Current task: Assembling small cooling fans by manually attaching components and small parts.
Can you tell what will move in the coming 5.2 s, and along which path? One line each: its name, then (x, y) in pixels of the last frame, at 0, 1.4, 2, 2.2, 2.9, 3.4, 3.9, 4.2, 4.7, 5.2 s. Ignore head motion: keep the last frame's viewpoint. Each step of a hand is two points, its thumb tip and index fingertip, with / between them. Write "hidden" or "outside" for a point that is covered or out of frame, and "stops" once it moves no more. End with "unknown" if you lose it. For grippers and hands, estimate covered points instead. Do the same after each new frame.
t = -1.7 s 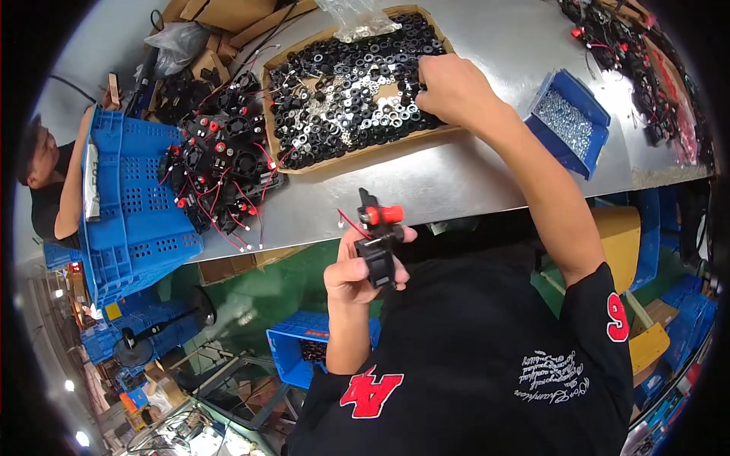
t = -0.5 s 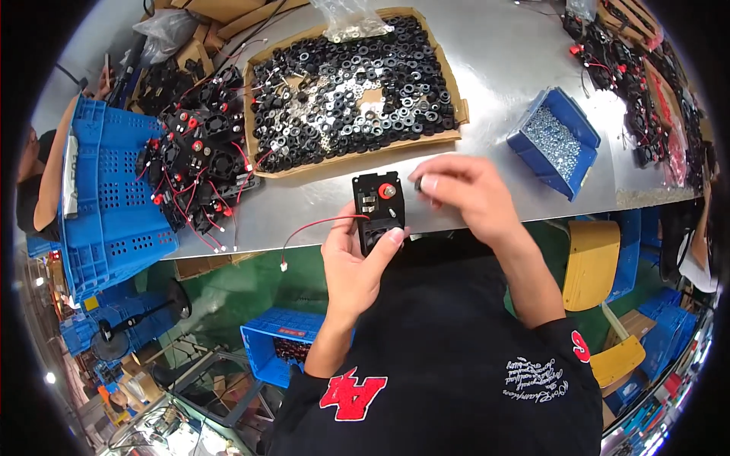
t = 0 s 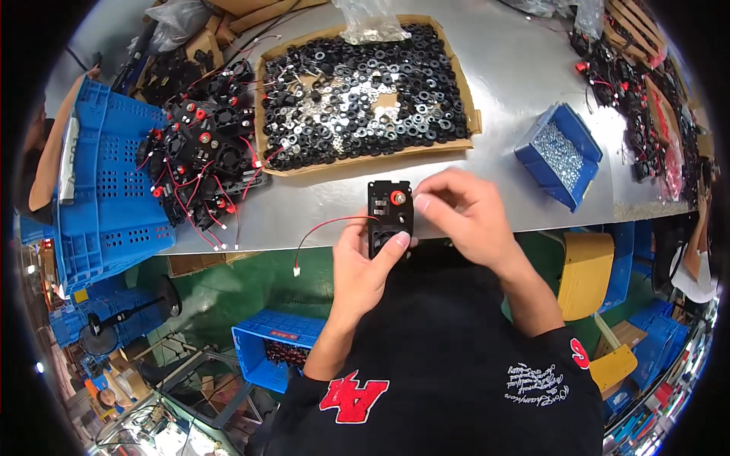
black fan assembly with red terminal and wire: (390, 217) (382, 217) (377, 217) (372, 220) (362, 213) (381, 211) (389, 210) (394, 210) (401, 215) (406, 221)
black plastic washer: hidden hidden (388, 216) (382, 220) (373, 215) hidden hidden hidden hidden hidden
left hand: (405, 234)/(390, 204) (395, 231)/(391, 216) (384, 227)/(384, 213) (376, 231)/(378, 217) (371, 226)/(370, 213) (398, 224)/(388, 205) (404, 225)/(394, 203) (409, 231)/(391, 205) (419, 241)/(394, 198) (423, 234)/(392, 195)
right hand: (422, 199)/(421, 195) (410, 221)/(405, 213) (408, 185)/(404, 176) (388, 94)/(387, 89) (395, 158)/(397, 155) (416, 218)/(400, 209) (421, 219)/(408, 209) (426, 220)/(412, 211) (430, 221)/(423, 209) (435, 220)/(433, 208)

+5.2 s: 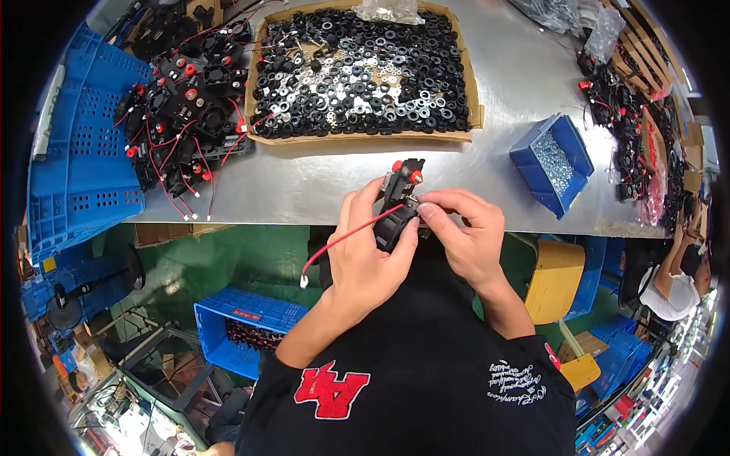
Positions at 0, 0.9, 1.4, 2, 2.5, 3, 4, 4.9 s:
black fan assembly with red terminal and wire: (398, 205) (335, 170) (370, 184) (395, 192) (402, 196) (401, 191) (396, 189) (390, 184)
black plastic washer: hidden (341, 169) (381, 184) hidden hidden hidden hidden hidden
small silver nut: (413, 203) (429, 195) (437, 191) (410, 191) (407, 187) (409, 184) hidden hidden
left hand: (413, 221)/(387, 177) (351, 185)/(327, 164) (388, 203)/(364, 175) (407, 209)/(379, 167) (407, 203)/(386, 167) (406, 201)/(387, 166) (401, 199)/(378, 166) (394, 199)/(368, 166)
right hand: (427, 208)/(425, 195) (448, 180)/(452, 174) (448, 193)/(449, 187) (419, 197)/(416, 184) (415, 191)/(411, 183) (420, 187)/(412, 188) (418, 186)/(416, 183) (411, 200)/(412, 182)

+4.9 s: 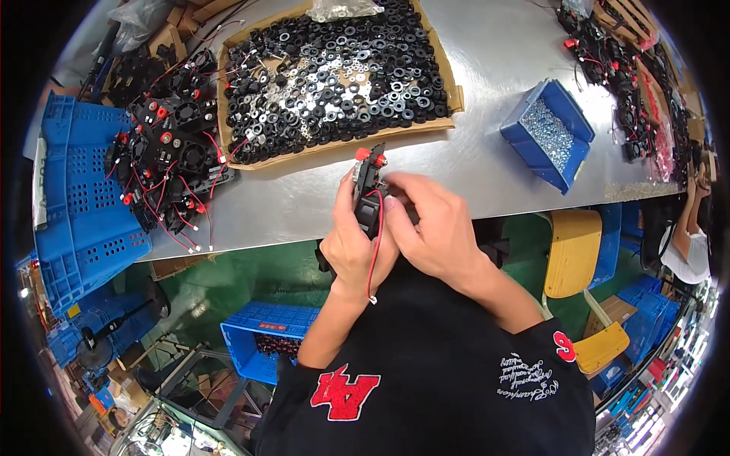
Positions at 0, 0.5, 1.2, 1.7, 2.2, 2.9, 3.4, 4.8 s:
black fan assembly with red terminal and wire: (370, 192) (368, 190) (387, 247) (158, 144) (144, 168) stops
black fan assembly with red terminal and wire: hidden hidden hidden hidden hidden (648, 114) (589, 141) (362, 250)
left hand: (383, 202)/(348, 175) (369, 202)/(363, 178) (341, 234)/(379, 204) (154, 158)/(144, 159) (96, 165)/(121, 153) (312, 199)/(300, 194) (427, 228)/(418, 205) (336, 218)/(346, 204)
right hand: (399, 201)/(397, 183) (420, 195)/(421, 177) (443, 177)/(448, 162) (453, 229)/(457, 222) (583, 72)/(617, 84) (650, 120)/(660, 119) (579, 189)/(619, 168) (322, 136)/(319, 129)

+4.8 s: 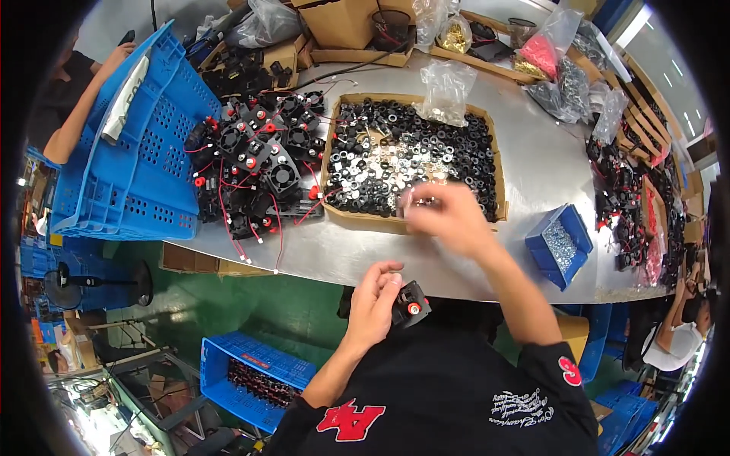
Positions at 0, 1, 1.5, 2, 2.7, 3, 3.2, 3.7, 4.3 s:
black fan assembly with red terminal and wire: (407, 306) (416, 309) (418, 305) (423, 304) (424, 305) (427, 307) (428, 307) (428, 309) (420, 310)
thin metal bolt: hidden (421, 282) (424, 277) (427, 277) (428, 277) (430, 276) stops
black plastic terminal cap: hidden hidden hidden hidden hidden hidden hidden (459, 167) (450, 266)
left hand: (396, 274)/(403, 266) (409, 281)/(421, 285) (413, 276)/(422, 282) (417, 274)/(423, 281) (418, 275)/(425, 280) (420, 276)/(425, 281) (421, 276)/(425, 281) (422, 277)/(425, 280) (420, 273)/(430, 274)
right hand: (415, 209)/(410, 202) (460, 162)/(466, 157) (456, 168)/(452, 161) (442, 190)/(436, 180) (450, 173)/(451, 167) (452, 172)/(449, 166) (454, 172)/(452, 164) (468, 164)/(462, 161) (455, 269)/(443, 255)

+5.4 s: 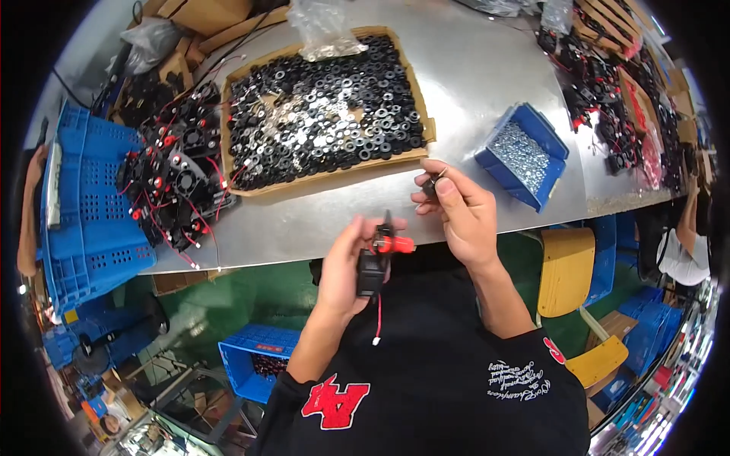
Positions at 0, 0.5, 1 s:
black fan assembly with red terminal and wire: (376, 258) (393, 240) (386, 237)
thin metal bolt: (440, 174) (415, 206) (392, 234)
black plastic terminal cap: (431, 187) (419, 212) (408, 236)
left hand: (358, 215)/(403, 225) (386, 241)/(392, 210) (377, 234)/(394, 207)
right hand: (441, 182)/(422, 167) (421, 231)/(411, 216) (421, 234)/(409, 225)

